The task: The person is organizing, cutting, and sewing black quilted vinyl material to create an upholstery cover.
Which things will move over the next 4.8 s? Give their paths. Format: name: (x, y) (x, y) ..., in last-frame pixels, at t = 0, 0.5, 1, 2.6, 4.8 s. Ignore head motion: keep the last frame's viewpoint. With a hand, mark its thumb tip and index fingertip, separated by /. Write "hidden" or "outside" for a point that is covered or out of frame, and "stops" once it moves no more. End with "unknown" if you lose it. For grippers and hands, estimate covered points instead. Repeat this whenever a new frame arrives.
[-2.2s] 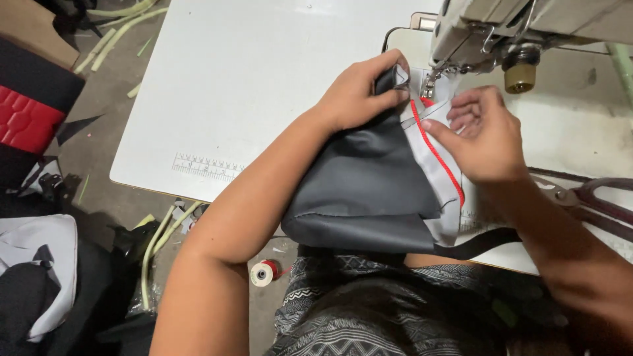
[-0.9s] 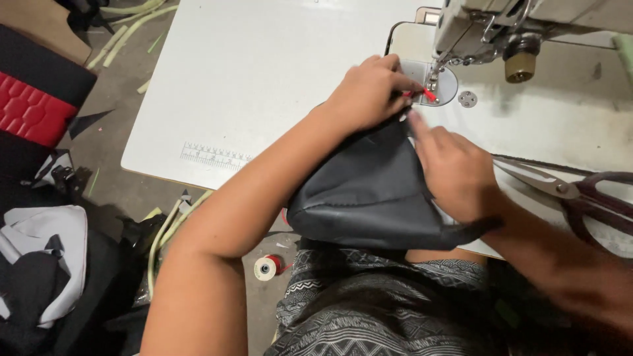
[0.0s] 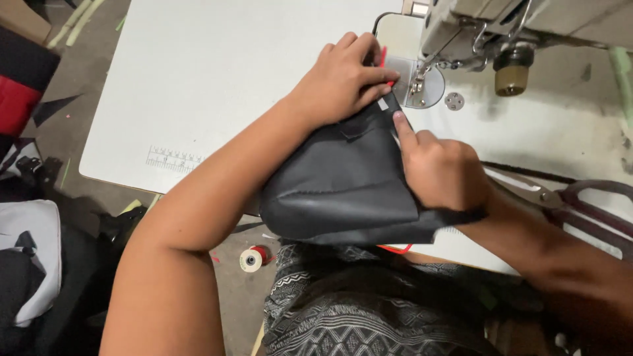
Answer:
black vinyl cover with grey lining: (346, 178) (352, 153) (351, 150) (345, 106) (342, 104)
red piping cord: (396, 249) (407, 244) (403, 249) (402, 225) (402, 225)
left hand: (390, 89)/(398, 76) (413, 64)/(414, 58) (416, 57)/(418, 59) (412, 137)/(424, 110) (412, 151)/(416, 111)
right hand: (414, 144)/(397, 117) (435, 131)/(417, 98) (428, 148)/(418, 103) (465, 84)/(464, 83) unknown

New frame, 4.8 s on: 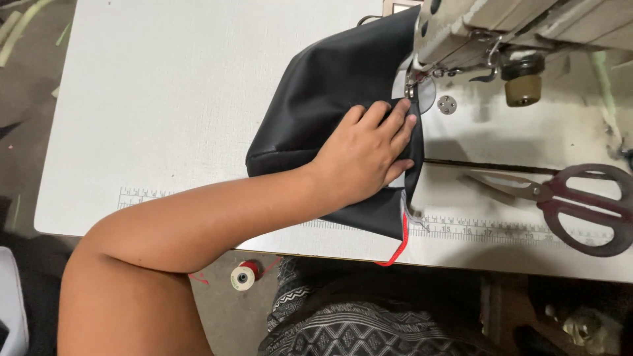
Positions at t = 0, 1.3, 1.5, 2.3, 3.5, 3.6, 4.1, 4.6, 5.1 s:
black vinyl cover with grey lining: (334, 119) (313, 94) (306, 92) (343, 137) (339, 139) (338, 137) (330, 126) stops
red piping cord: (404, 237) (354, 210) (362, 186) (395, 185) (388, 237) (392, 239) (379, 247) stops
left hand: (412, 161)/(411, 120) (367, 144)/(398, 116) (371, 244)/(343, 173) (428, 252)/(431, 256) (403, 152)/(400, 149) (379, 149)/(375, 144) (385, 145)/(390, 133) (386, 140)/(407, 120) (376, 139)/(402, 118)

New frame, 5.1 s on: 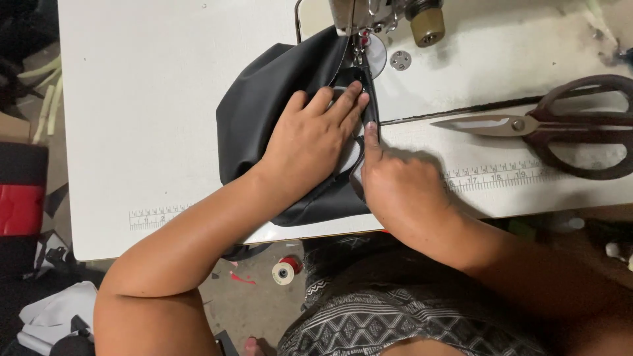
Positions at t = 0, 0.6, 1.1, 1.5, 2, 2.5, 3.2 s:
black vinyl cover with grey lining: (292, 124) (291, 120) (293, 107) (288, 88) (280, 68) (308, 133) (302, 123)
red piping cord: (384, 230) (391, 225) (396, 220) (396, 201) (395, 192) (376, 136) (381, 227)
left hand: (342, 124)/(363, 97) (343, 117)/(360, 91) (342, 98)/(358, 77) (343, 69)/(336, 70) (320, 143)/(316, 105) (366, 216)/(362, 208) (367, 138)/(386, 104)
right hand: (373, 161)/(371, 125) (374, 156)/(373, 118) (385, 147)/(373, 103) (371, 112)/(365, 82) (369, 94)/(362, 70) (386, 166)/(424, 195) (379, 159)/(377, 125)

